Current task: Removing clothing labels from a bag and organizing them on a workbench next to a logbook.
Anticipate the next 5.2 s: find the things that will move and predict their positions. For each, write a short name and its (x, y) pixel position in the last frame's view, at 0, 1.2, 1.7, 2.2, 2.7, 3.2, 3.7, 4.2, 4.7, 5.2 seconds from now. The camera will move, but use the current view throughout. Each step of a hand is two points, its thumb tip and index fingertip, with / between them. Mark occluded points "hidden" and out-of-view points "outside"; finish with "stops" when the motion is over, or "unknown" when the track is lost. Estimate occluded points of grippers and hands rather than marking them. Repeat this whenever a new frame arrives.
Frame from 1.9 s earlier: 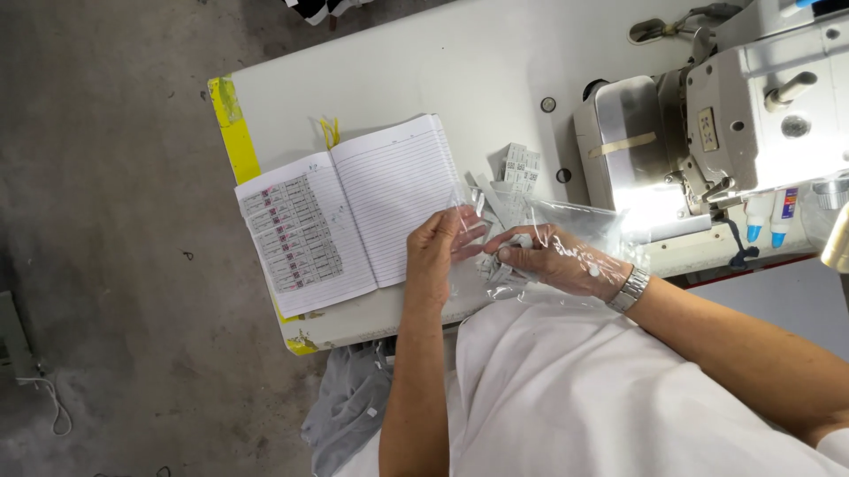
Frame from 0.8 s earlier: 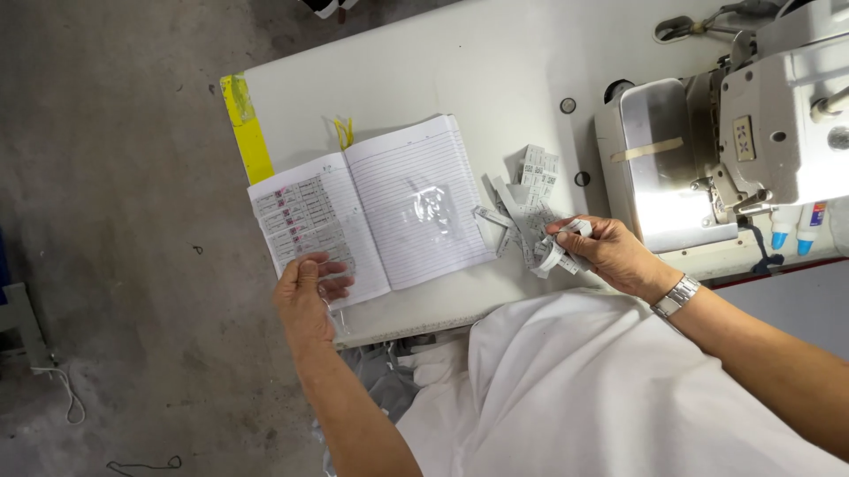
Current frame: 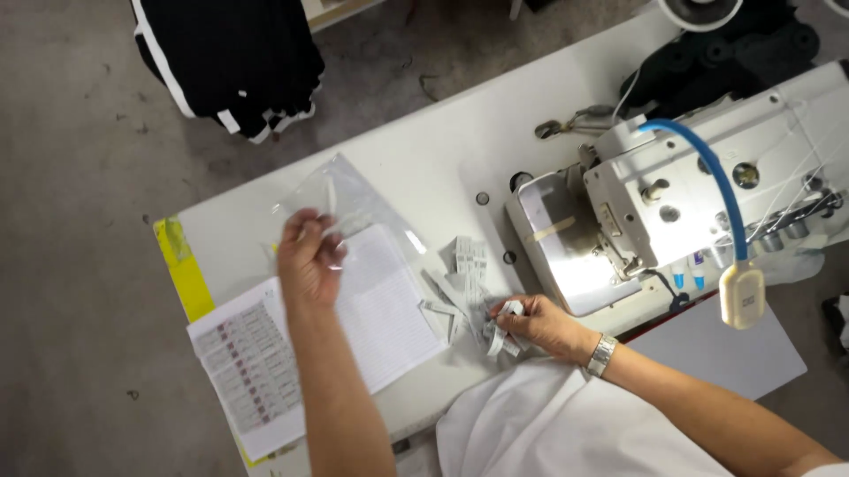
clear plastic bag: (348, 219) (463, 144) stops
white printed label strip: hidden (483, 264) (491, 306) (498, 281) (497, 265) (495, 259) (493, 259) (454, 250) (387, 239) (462, 221)
left hand: (314, 223)/(310, 217) (482, 265)/(466, 254) (461, 279)/(454, 270) (456, 279)/(454, 281) (452, 277)/(450, 282) (442, 277)/(449, 277) (443, 276)/(449, 277) (410, 271)/(411, 276) (353, 263)/(355, 267) (430, 246)/(431, 248)
right hand: (500, 321)/(490, 318) (533, 336)/(503, 292) (545, 321)/(523, 291) (479, 296)/(469, 286) (489, 273)/(489, 279) (493, 267)/(492, 272) (494, 268)/(491, 271) (500, 272)/(495, 258) (506, 287)/(505, 255) (509, 297)/(505, 260)

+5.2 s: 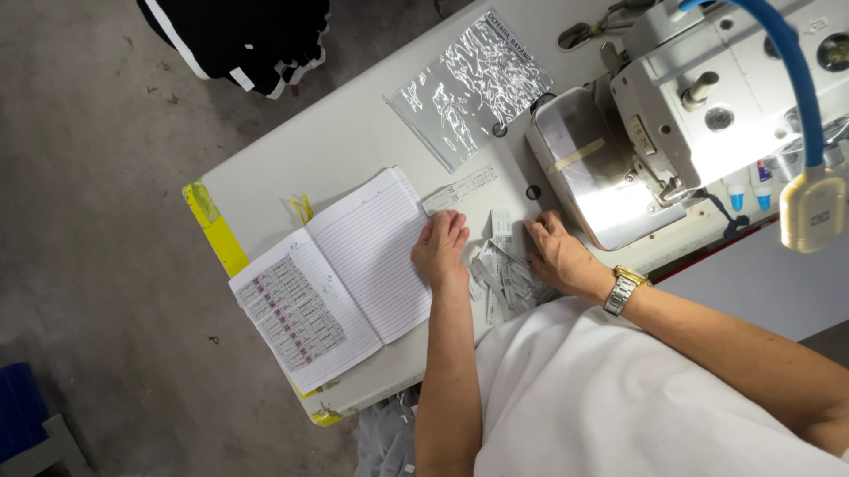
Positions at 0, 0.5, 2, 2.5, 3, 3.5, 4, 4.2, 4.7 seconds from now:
white printed label strip: hidden hidden hidden hidden (480, 235) (471, 241) (467, 237) (473, 250) (473, 241)
left hand: (441, 213)/(444, 213) (465, 148)/(459, 121) (496, 236)/(491, 232) (513, 245)/(491, 234) (483, 232)/(482, 235) (446, 232)/(452, 241) (441, 240)/(444, 240) (456, 245)/(449, 234) (444, 251)/(441, 245)
right hand: (534, 258)/(527, 218) (540, 265)/(527, 225) (540, 250)/(532, 229) (535, 243)/(527, 225) (512, 244)/(498, 218) (490, 250)/(486, 254) (491, 241)/(492, 242) (491, 242)/(493, 246) (504, 243)/(498, 238)

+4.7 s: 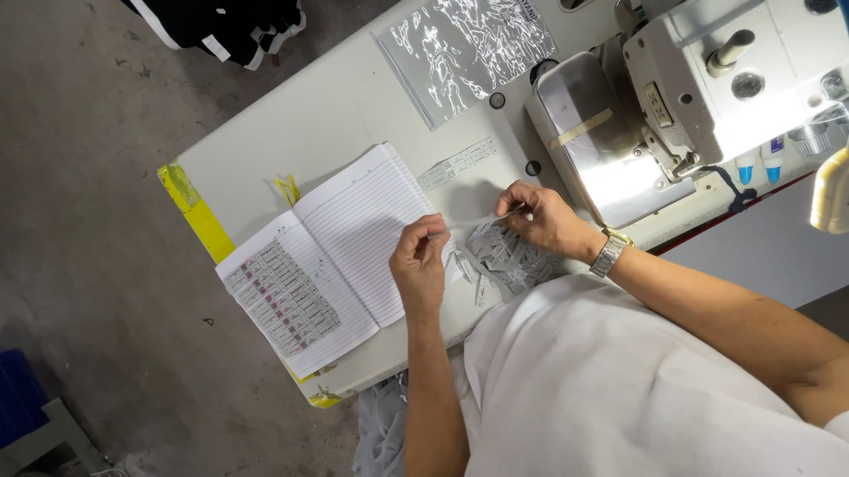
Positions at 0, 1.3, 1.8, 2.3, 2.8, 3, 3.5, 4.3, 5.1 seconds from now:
white printed label strip: (474, 221) (458, 216) (478, 178) (459, 160) (457, 151) stops
white printed label strip: hidden (470, 230) (459, 229) (450, 235) (467, 171) stops
small folded white label: hidden hidden hidden hidden hidden hidden hidden (495, 232) (472, 239)
left hand: (444, 233)/(441, 227) (459, 229)/(458, 222) (444, 238)/(442, 217) (437, 235)/(438, 235) (457, 177)/(458, 176) (463, 192)/(459, 189) (504, 260)/(476, 224) (489, 240)/(485, 242) (469, 255)/(463, 238)
right hand: (507, 223)/(501, 217) (498, 213)/(506, 227) (495, 193)/(495, 195) (484, 156)/(492, 152) (529, 229)/(521, 205) (550, 256)/(537, 227) (569, 253)/(574, 222) (538, 243)/(527, 215) (520, 225)/(512, 219)

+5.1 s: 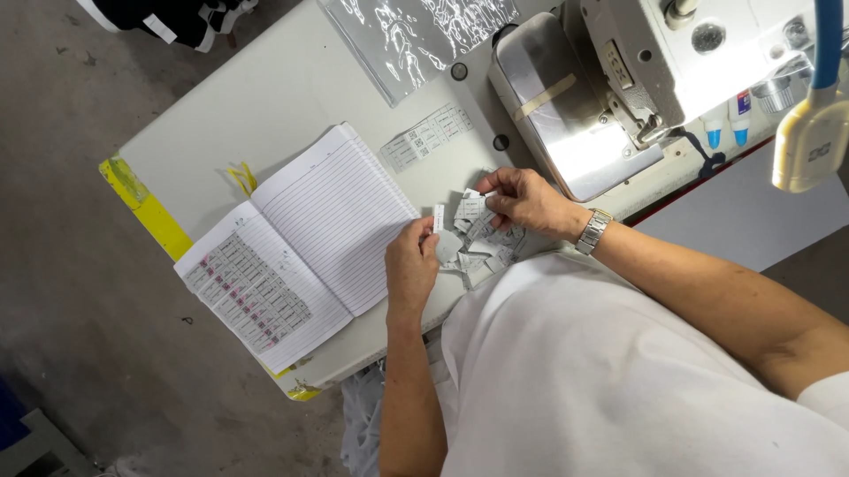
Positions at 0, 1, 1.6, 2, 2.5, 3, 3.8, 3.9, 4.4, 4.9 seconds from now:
bunch of white clothing labels: (483, 233) (478, 233) (469, 242) stops
small folded white label: (438, 219) (413, 194) stops
white printed label strip: hidden hidden (437, 222) (402, 250) (463, 221) (457, 203) (455, 199) (454, 192) (441, 135) (436, 118)
left hand: (438, 235)/(431, 219) (450, 231)/(452, 212) (418, 243)/(420, 231) (386, 251)/(387, 243) (450, 229)/(447, 210) (417, 221)/(411, 205) (411, 217)/(406, 200) (410, 207)/(405, 191) (414, 153)/(404, 136) (416, 144)/(409, 132)
right hand: (488, 201)/(480, 196) (491, 211)/(482, 200) (492, 224)/(483, 210) (489, 253)/(472, 207) (474, 218)/(478, 225) (483, 196)/(478, 198) (486, 191)/(480, 189) (488, 190)/(485, 187) (497, 202)/(494, 200) (522, 241)/(507, 225)

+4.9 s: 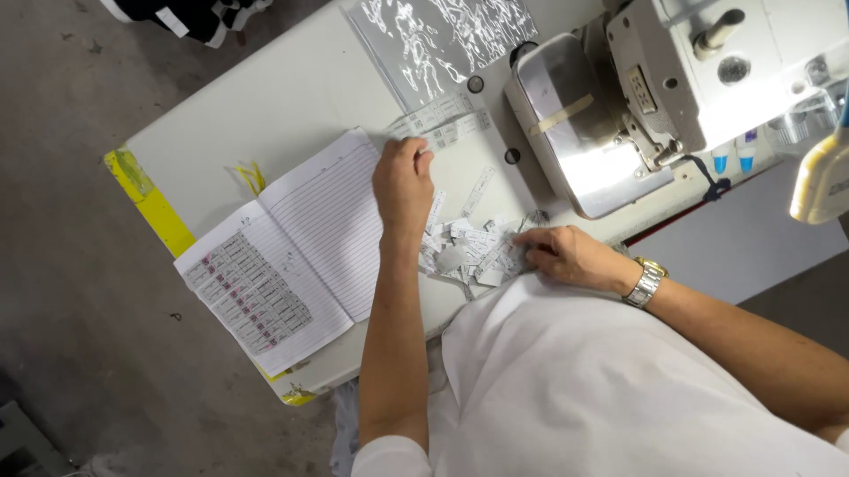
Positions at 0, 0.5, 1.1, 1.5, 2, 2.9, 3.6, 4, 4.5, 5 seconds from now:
bunch of white clothing labels: (474, 250) (474, 250) (474, 250) (467, 249) (460, 250) (476, 270) stops
white printed label strip: hidden hidden hidden (440, 284) (384, 293) (471, 241) (469, 246) (469, 247) (451, 230) (457, 236)
white printed label strip: hidden hidden hidden hidden (400, 271) (474, 233) (473, 240) (475, 241) (496, 242) (492, 231)
left hand: (433, 157)/(426, 145) (455, 265)/(438, 239) (442, 274)/(427, 245) (432, 292)/(420, 260) (369, 301)/(352, 271) (455, 233)/(442, 208) (436, 222)/(432, 225) (457, 234)/(447, 216) (452, 237)/(439, 217) (441, 235)/(435, 221)
right hand: (532, 258)/(517, 242) (547, 247)/(541, 232) (538, 247)/(532, 239) (482, 267)/(443, 239) (481, 247)/(464, 233) (474, 238)/(473, 249) (477, 250)/(477, 253) (475, 239)/(488, 254) (480, 224)/(477, 235) (484, 208)/(485, 220)

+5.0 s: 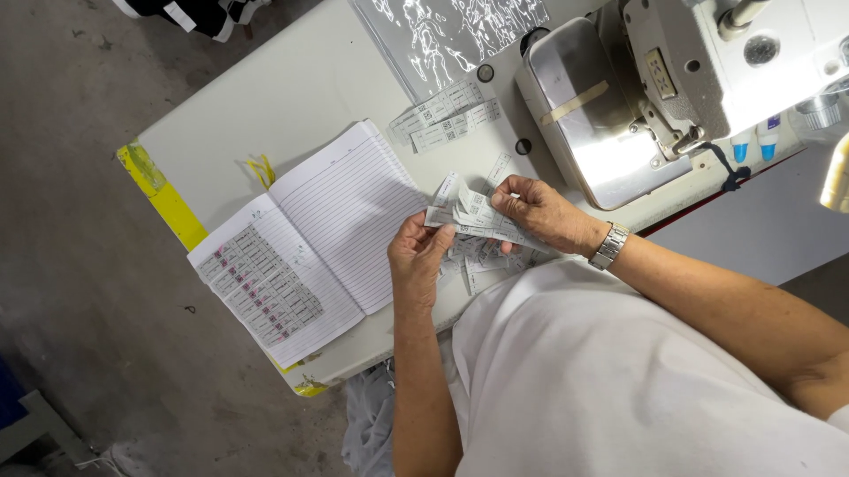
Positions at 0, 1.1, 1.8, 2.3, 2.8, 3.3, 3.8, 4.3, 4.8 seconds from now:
white printed label strip: (467, 225) (421, 226) (406, 247) (391, 255) stops
white printed label strip: (501, 221) (509, 233) (507, 232) (488, 232) (477, 230) (438, 224) (477, 156) (466, 133) (462, 131)
white printed label strip: (478, 201) (478, 213) (494, 211) (480, 215) (490, 211) (503, 223) (500, 231) (498, 230) (485, 230)
left hand: (449, 226)/(443, 212) (386, 227)/(393, 225) (369, 245)/(365, 241) (466, 234)/(456, 229) (437, 230)/(443, 232) (402, 228)/(407, 227) (443, 163)/(442, 164) (441, 145)/(440, 147) (337, 229)/(331, 227)
right hand: (494, 198)/(494, 210) (504, 228)/(502, 229) (504, 225)/(510, 225) (495, 230)/(502, 228) (501, 220)/(506, 216) (513, 222)/(518, 219) (515, 231)/(521, 225) (514, 233)/(516, 225) (503, 236)/(502, 236)

